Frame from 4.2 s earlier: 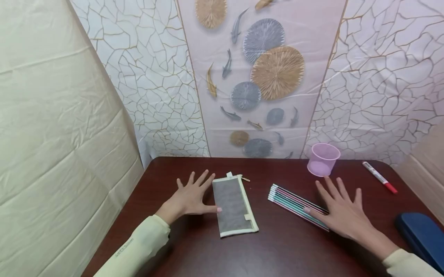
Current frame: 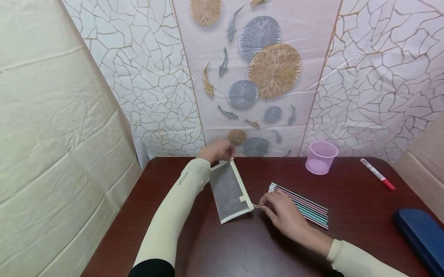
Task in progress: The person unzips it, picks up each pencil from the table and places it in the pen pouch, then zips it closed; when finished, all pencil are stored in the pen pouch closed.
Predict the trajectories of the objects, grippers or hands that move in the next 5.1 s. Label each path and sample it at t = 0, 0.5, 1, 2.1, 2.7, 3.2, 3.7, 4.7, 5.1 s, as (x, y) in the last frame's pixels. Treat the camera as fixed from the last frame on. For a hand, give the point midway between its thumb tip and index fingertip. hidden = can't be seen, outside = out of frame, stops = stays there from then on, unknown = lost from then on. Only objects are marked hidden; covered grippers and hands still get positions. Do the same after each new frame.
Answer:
mesh zipper pen pouch: (230, 192) (234, 194) (242, 198) (247, 201) (241, 204) (243, 205) (242, 205) (240, 207) (237, 206)
left hand: (234, 158) (240, 159) (239, 162) (249, 178) (252, 189) (252, 189) (252, 190) (248, 193) (247, 193)
right hand: (265, 205) (266, 206) (263, 197) (259, 191) (253, 196) (252, 195) (253, 194) (255, 198) (251, 197)

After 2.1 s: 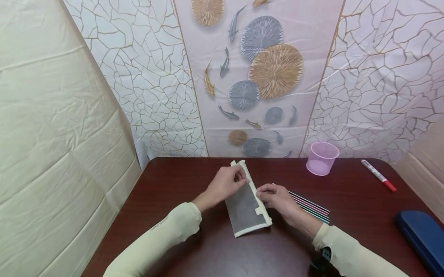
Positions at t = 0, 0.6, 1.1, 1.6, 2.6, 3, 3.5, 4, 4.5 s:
mesh zipper pen pouch: (248, 202) (242, 205) (244, 206) (243, 206) (241, 208) (238, 207) (239, 204) (238, 203) (241, 206)
left hand: (250, 179) (253, 190) (252, 190) (253, 191) (249, 194) (248, 194) (236, 193) (222, 189) (231, 190)
right hand: (260, 192) (254, 197) (253, 196) (254, 195) (255, 199) (252, 198) (259, 198) (265, 198) (262, 193)

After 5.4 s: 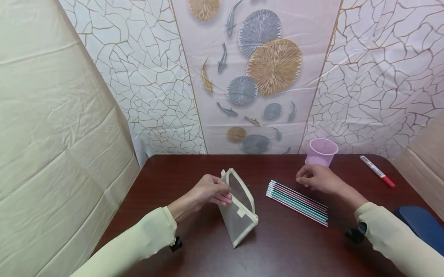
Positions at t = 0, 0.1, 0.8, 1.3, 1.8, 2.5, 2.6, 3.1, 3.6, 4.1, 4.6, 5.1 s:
mesh zipper pen pouch: (238, 209) (237, 209) (234, 213) (233, 214) (232, 215) (232, 216) (232, 216) (232, 216) (234, 216) stops
black striped pencil: (299, 193) (299, 193) (299, 193) (300, 194) (301, 190) (301, 189) (303, 189) (292, 175) (262, 184) (249, 196) (242, 204) (238, 211)
left hand: (235, 191) (235, 192) (235, 194) (236, 195) (235, 196) (237, 198) (237, 198) (237, 197) (239, 196) (242, 196) stops
right hand: (299, 179) (301, 180) (301, 189) (300, 190) (300, 188) (300, 189) (301, 188) (291, 173) (265, 177) (253, 191) (245, 199) (244, 202)

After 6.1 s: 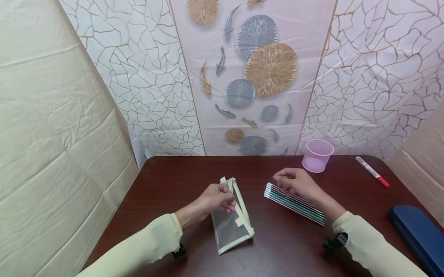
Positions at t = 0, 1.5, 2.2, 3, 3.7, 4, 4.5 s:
red striped pencil: (296, 196) (298, 195) (298, 196) (286, 181) (253, 187) (243, 198) (241, 209)
right hand: (278, 178) (296, 191) (295, 191) (283, 177) (256, 182) (247, 194) (243, 199)

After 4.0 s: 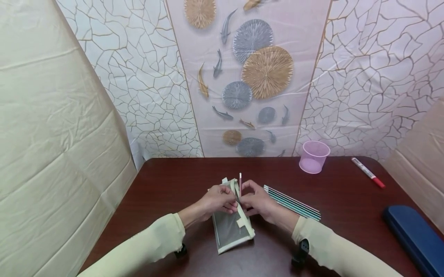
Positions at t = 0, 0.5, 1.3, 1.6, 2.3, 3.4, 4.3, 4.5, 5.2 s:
red striped pencil: (240, 199) (239, 210) (232, 213) (230, 219) stops
red striped pencil: (293, 199) (293, 199) (293, 199) (293, 199) (293, 199) (295, 196) (296, 194) (297, 191) (262, 185)
right hand: (244, 195) (240, 200) (245, 199) (251, 191) (289, 188) (293, 193) (294, 193) (294, 190) (266, 177)

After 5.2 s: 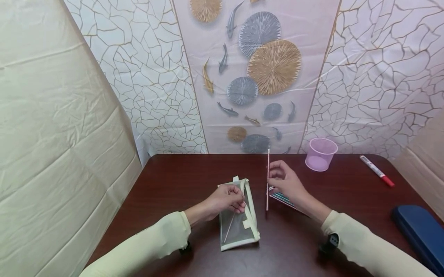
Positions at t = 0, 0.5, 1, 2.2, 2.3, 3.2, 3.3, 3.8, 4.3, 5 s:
red striped pencil: (268, 182) (251, 196) (246, 205) (239, 218) stops
right hand: (271, 175) (255, 194) (249, 201) (284, 185) (290, 186) (302, 194) stops

